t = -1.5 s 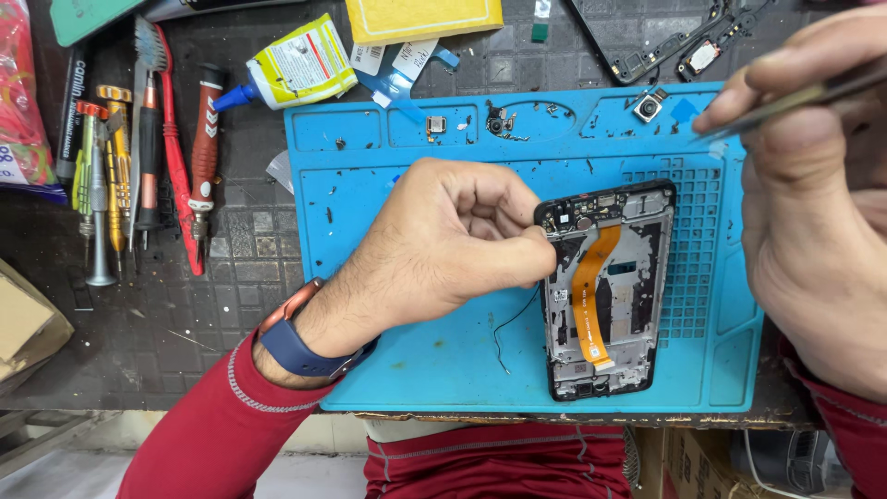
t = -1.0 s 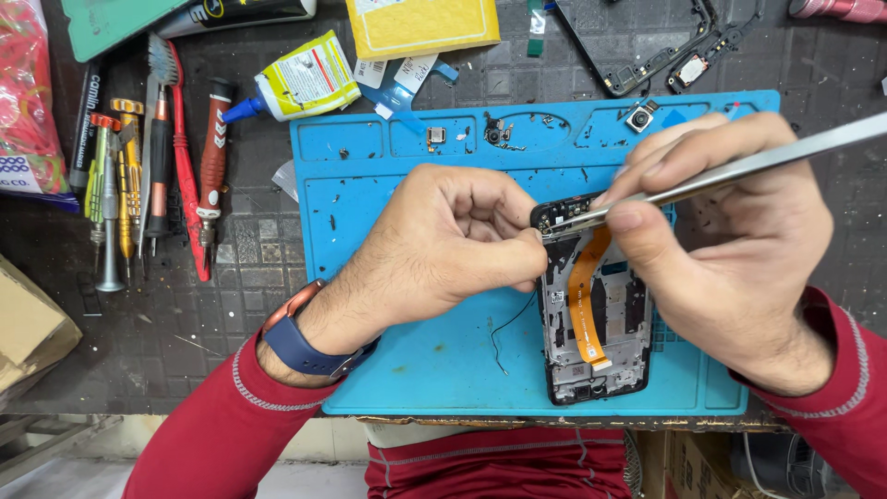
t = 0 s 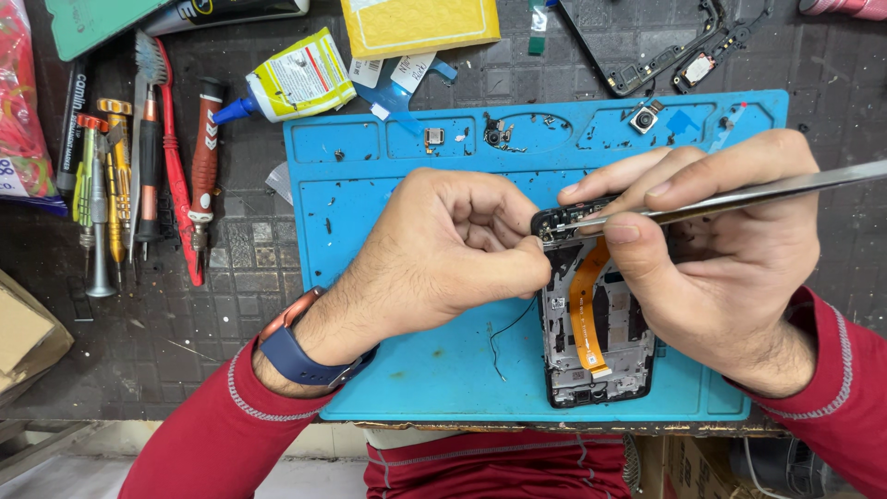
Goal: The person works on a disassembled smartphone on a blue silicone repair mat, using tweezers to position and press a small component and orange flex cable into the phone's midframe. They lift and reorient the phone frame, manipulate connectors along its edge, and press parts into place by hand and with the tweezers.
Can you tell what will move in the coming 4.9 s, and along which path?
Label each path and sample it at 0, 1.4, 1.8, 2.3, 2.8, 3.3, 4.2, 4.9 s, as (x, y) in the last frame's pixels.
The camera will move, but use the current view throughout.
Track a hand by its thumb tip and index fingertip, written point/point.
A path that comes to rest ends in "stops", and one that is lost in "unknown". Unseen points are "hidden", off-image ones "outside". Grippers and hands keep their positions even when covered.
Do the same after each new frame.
disassembled smartphone frame with orange flex cable: (599, 302) (597, 307) (597, 306) (597, 309) (597, 308) (594, 295) (611, 263) (610, 262)
metal tweezers: (728, 201) (726, 210) (726, 205) (728, 208) (728, 218) (733, 212) (624, 398) (603, 374)
left hand: (540, 265)/(535, 252) (543, 270)/(537, 258) (544, 270)/(541, 257) (541, 276)/(539, 262) (542, 279)/(542, 261) (533, 262)/(535, 247) (534, 243)/(523, 244) (534, 247)/(523, 245)
right hand: (615, 219)/(675, 181) (619, 220)/(680, 189) (630, 214)/(684, 184) (636, 216)/(696, 183) (633, 216)/(695, 187) (653, 227)/(722, 177) (574, 354)/(605, 350) (556, 317)/(578, 319)

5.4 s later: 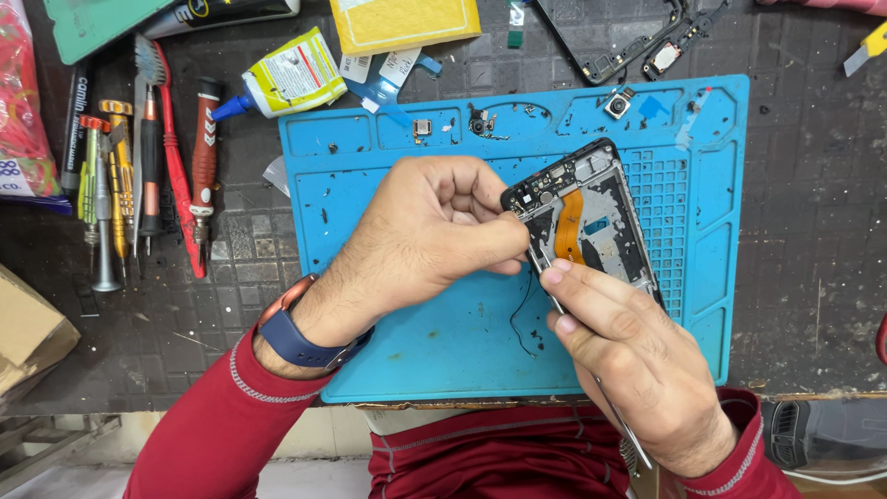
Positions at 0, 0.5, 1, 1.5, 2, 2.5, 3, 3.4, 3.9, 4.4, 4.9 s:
disassembled smartphone frame with orange flex cable: (589, 243) (579, 250) (577, 240) (609, 222) (615, 122) (589, 214) (521, 171) (522, 167) (526, 168) (538, 171) (546, 186)
metal tweezers: (593, 367) (666, 455) (546, 334) (577, 336) (678, 400) (671, 295) (626, 259) (619, 234) (606, 233) stops
left hand: (521, 232)/(507, 225) (528, 250)/(503, 220) (530, 258)/(496, 214) (530, 254)/(543, 191) (551, 244)/(562, 180) (556, 301)/(575, 231) (544, 244)/(540, 166) (545, 242)/(537, 161) (548, 242)/(539, 162) (554, 247)/(546, 162) (555, 256)/(556, 180)
right hand: (553, 314)/(569, 319) (588, 390)/(606, 363) (518, 309)/(559, 271) (602, 313)/(581, 271) (593, 313)/(632, 247) (604, 250)/(589, 219) (600, 287)/(596, 264) (594, 273)/(596, 246) (587, 270)/(590, 244) (590, 271)/(592, 253) (591, 259)/(589, 245)

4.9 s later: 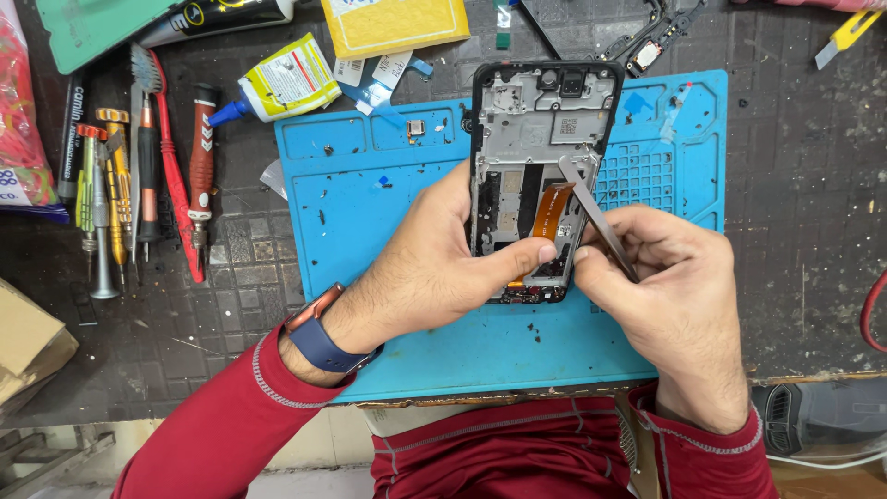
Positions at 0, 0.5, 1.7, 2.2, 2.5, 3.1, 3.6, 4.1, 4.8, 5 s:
disassembled smartphone frame with orange flex cable: (536, 183) (541, 189) (545, 199) (546, 201) (553, 205) (514, 171) (504, 162) stops
metal tweezers: (601, 226) (613, 200) (690, 169) (692, 176) (700, 179) (629, 211) (592, 221) stops
left hand: (548, 251)/(546, 177) (548, 259)/(546, 183) (573, 280)/(553, 170) (572, 281)/(552, 197) (574, 283)/(553, 195) (567, 249)/(534, 153) (563, 239)/(521, 152) (557, 224)/(518, 150) stops
right hand: (583, 253)/(580, 240) (588, 233)/(588, 210) (616, 199)/(614, 200) (604, 204)/(618, 198) (614, 205)/(625, 201) (579, 256)/(576, 237) (555, 278)/(557, 254) (557, 277)/(549, 243) (576, 251)/(556, 237) (566, 264)/(553, 244)

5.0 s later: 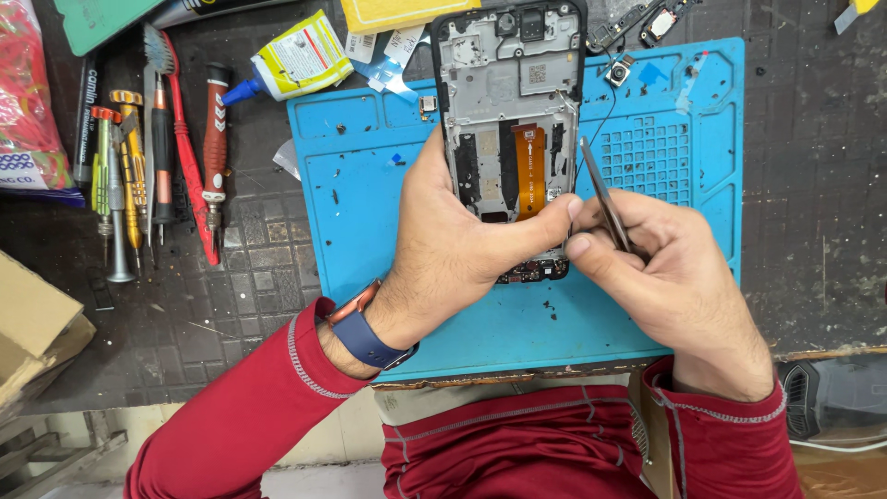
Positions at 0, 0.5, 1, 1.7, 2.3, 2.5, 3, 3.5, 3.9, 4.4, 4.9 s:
disassembled smartphone frame with orange flex cable: (513, 141) (517, 145) (522, 148) (526, 152) (516, 140) (530, 150) (563, 186) (579, 201) (585, 210) (579, 205) (572, 206)
metal tweezers: (604, 200) (605, 201) (606, 201) (606, 200) (685, 216) (757, 206) (749, 184) (760, 220) (752, 237) (762, 163) (774, 195)
left hand: (568, 206)/(528, 129) (567, 207)/(528, 129) (570, 212)/(533, 130) (576, 219)/(538, 138) (573, 200)/(530, 124) (577, 214)/(535, 124) (589, 255)/(562, 148) (594, 278)/(569, 171) (595, 287)/(570, 177) (594, 277)/(578, 161) (584, 269)/(555, 184)
right hand: (579, 245)/(565, 225) (569, 252)/(567, 238) (577, 229)/(569, 245) (573, 262)/(571, 245) (665, 209)/(640, 205) (696, 211)/(664, 193) (687, 224)/(667, 211) (641, 230)/(661, 242) (618, 231)/(651, 228) (666, 221)/(688, 183) (705, 217)/(708, 213)

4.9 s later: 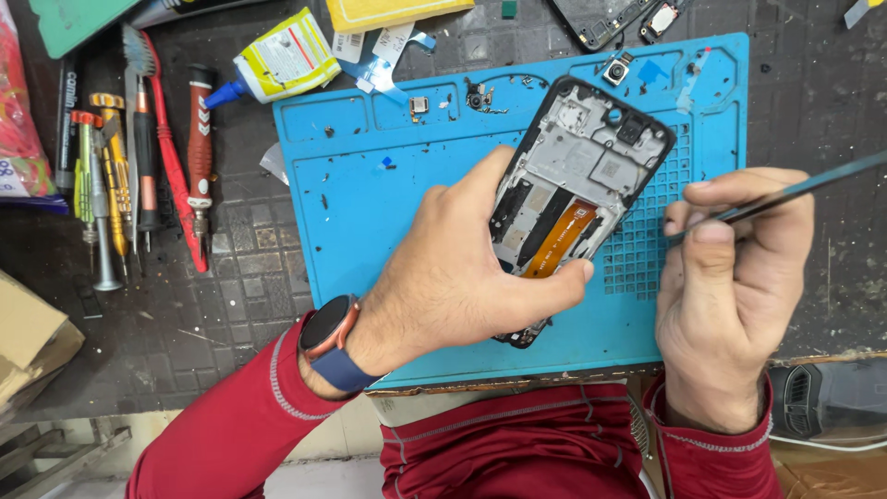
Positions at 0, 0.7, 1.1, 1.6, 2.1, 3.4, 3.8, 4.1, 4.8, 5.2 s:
disassembled smartphone frame with orange flex cable: (570, 208) (544, 203) (551, 207) (549, 205) (541, 209) stops
metal tweezers: (779, 197) (774, 217) (779, 271) (596, 291) (504, 310) (581, 361) (575, 362) (564, 362) (562, 370) (562, 371)
left hand: (581, 273)/(553, 184) (537, 272)/(492, 178) (531, 270)/(542, 145) (510, 254)/(505, 170) (459, 286)/(419, 245) (473, 284)/(424, 244) (471, 282)/(416, 245) stops
right hand: (707, 219)/(710, 214) (712, 228)/(731, 214) (760, 288)/(753, 263) (573, 288)/(585, 246) (507, 302)/(507, 271) (530, 332)/(544, 315) (528, 321)/(541, 311) (529, 332)/(531, 324) (532, 337)/(529, 333) (536, 339)/(522, 327)

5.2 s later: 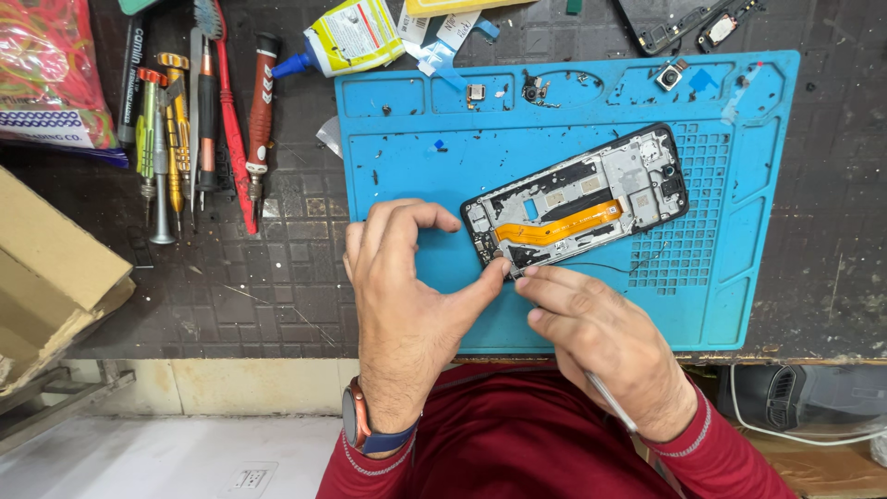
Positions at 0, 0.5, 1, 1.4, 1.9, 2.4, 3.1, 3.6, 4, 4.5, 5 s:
metal tweezers: (575, 355) (585, 354) (583, 350) (602, 348) (578, 350) (610, 336) (579, 350) (610, 293) (587, 343) (582, 349) (578, 353)
right hand: (551, 324)/(543, 312) (553, 319)/(554, 314) (549, 316)/(553, 313) (554, 307)/(568, 311) (546, 317)/(548, 314) (555, 301)/(575, 304) (548, 320)/(548, 316) (554, 291)/(577, 278) (540, 310)/(553, 306) (545, 315)/(552, 316) (543, 319)/(550, 319)

